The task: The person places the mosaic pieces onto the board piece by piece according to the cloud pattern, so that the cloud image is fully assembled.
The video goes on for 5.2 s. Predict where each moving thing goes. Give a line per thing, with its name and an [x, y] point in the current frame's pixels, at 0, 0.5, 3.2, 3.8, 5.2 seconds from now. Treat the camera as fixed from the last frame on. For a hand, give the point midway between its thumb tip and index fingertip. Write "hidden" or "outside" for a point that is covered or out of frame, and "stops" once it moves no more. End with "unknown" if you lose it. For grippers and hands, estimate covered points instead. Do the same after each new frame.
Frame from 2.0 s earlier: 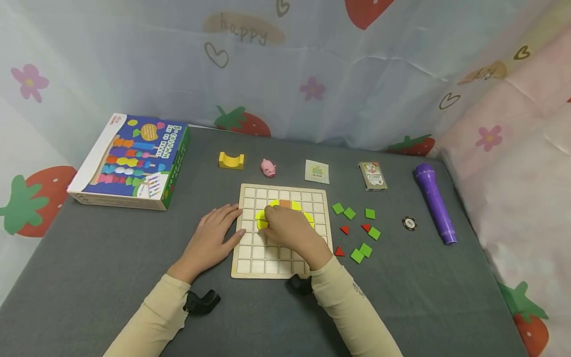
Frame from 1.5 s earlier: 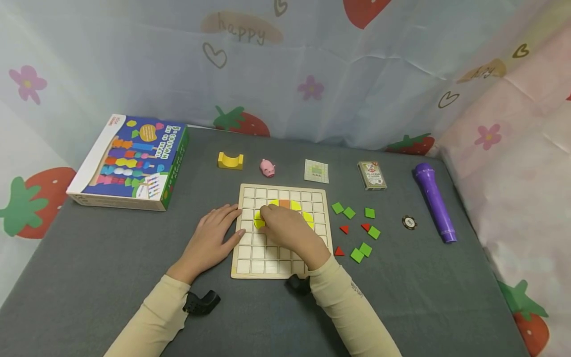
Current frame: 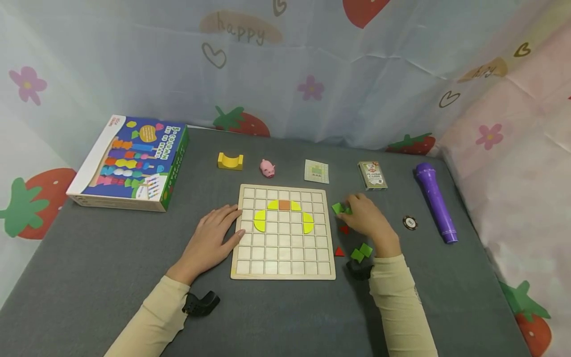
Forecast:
green square tile: [337, 208] [338, 208] [272, 214] stops
green square tile: [371, 213] [371, 213] [371, 213] hidden [326, 208]
right hand: [334, 208] [332, 209] [273, 213] [342, 202] [321, 208]

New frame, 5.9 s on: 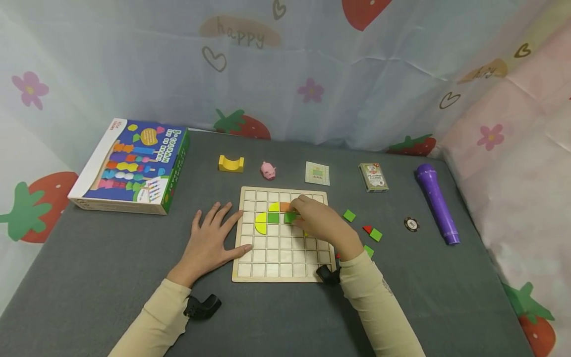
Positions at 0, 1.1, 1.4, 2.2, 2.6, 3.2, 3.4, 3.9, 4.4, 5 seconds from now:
green square tile: [350, 215] [350, 215] [350, 215] [348, 214] [348, 215] [339, 212] [326, 213] [302, 217] [298, 218] [297, 218]
right hand: [288, 216] [284, 218] [287, 213] [342, 210] [342, 213] [333, 211] [322, 213] [299, 215] [296, 218] [295, 219]

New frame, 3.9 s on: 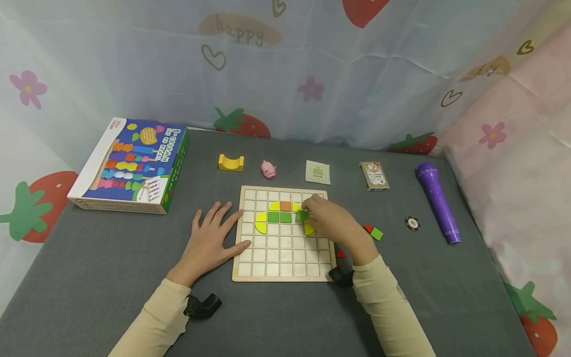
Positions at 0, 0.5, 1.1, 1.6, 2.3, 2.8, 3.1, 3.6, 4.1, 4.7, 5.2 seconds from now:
green square tile: [377, 234] [377, 234] [377, 234] [377, 234] [376, 233] [377, 233] [374, 229] [328, 225] [300, 227] stops
right hand: [299, 214] [296, 218] [295, 218] [305, 215] [366, 228] [369, 230] [366, 226] [323, 225] [298, 227] stops

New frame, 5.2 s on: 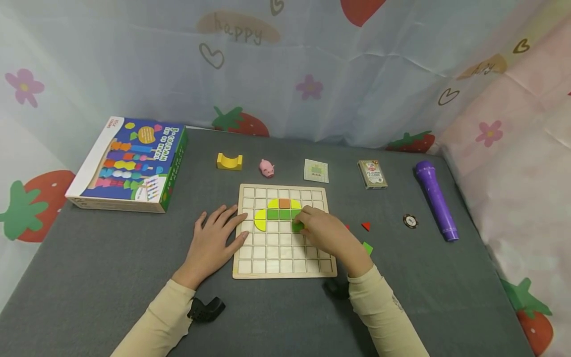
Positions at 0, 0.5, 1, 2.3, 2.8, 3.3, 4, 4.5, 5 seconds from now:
green square tile: [368, 248] [368, 248] [368, 248] [349, 235] [304, 226] [286, 225] stops
right hand: [295, 226] [336, 219] [361, 240] [343, 233] [302, 226] [285, 224] [285, 226] [306, 222] [348, 243]

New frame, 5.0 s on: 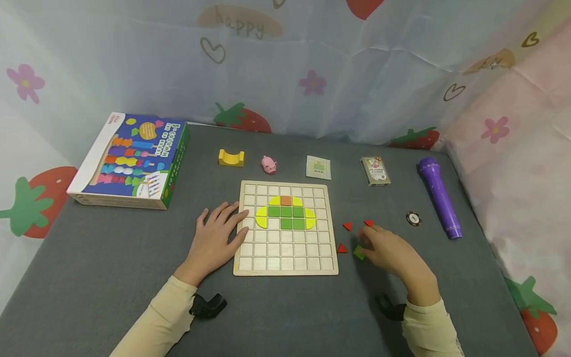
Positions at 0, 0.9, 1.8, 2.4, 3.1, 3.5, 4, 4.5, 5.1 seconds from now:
green square tile: [359, 253] [351, 237] [277, 225] stops
red triangle tile: [348, 226] [348, 226] [348, 226] [348, 226] [348, 226] [348, 225] [344, 224] [310, 233] [300, 236]
right hand: [350, 241] [343, 235] [275, 224] [271, 222] [306, 210] [339, 221] [335, 224] [305, 233] [296, 234]

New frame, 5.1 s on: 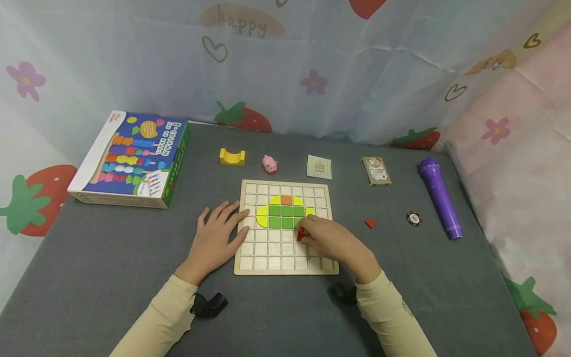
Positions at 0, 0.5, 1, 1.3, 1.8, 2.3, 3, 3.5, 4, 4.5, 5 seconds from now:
red triangle tile: [370, 224] [370, 224] [370, 224] [370, 223] [370, 223] [353, 219] [328, 212] [302, 226] [287, 235] stops
right hand: [296, 234] [295, 234] [326, 217] [355, 214] [360, 219] [355, 219] [321, 212] [298, 221] [283, 231] [283, 232] [291, 227]

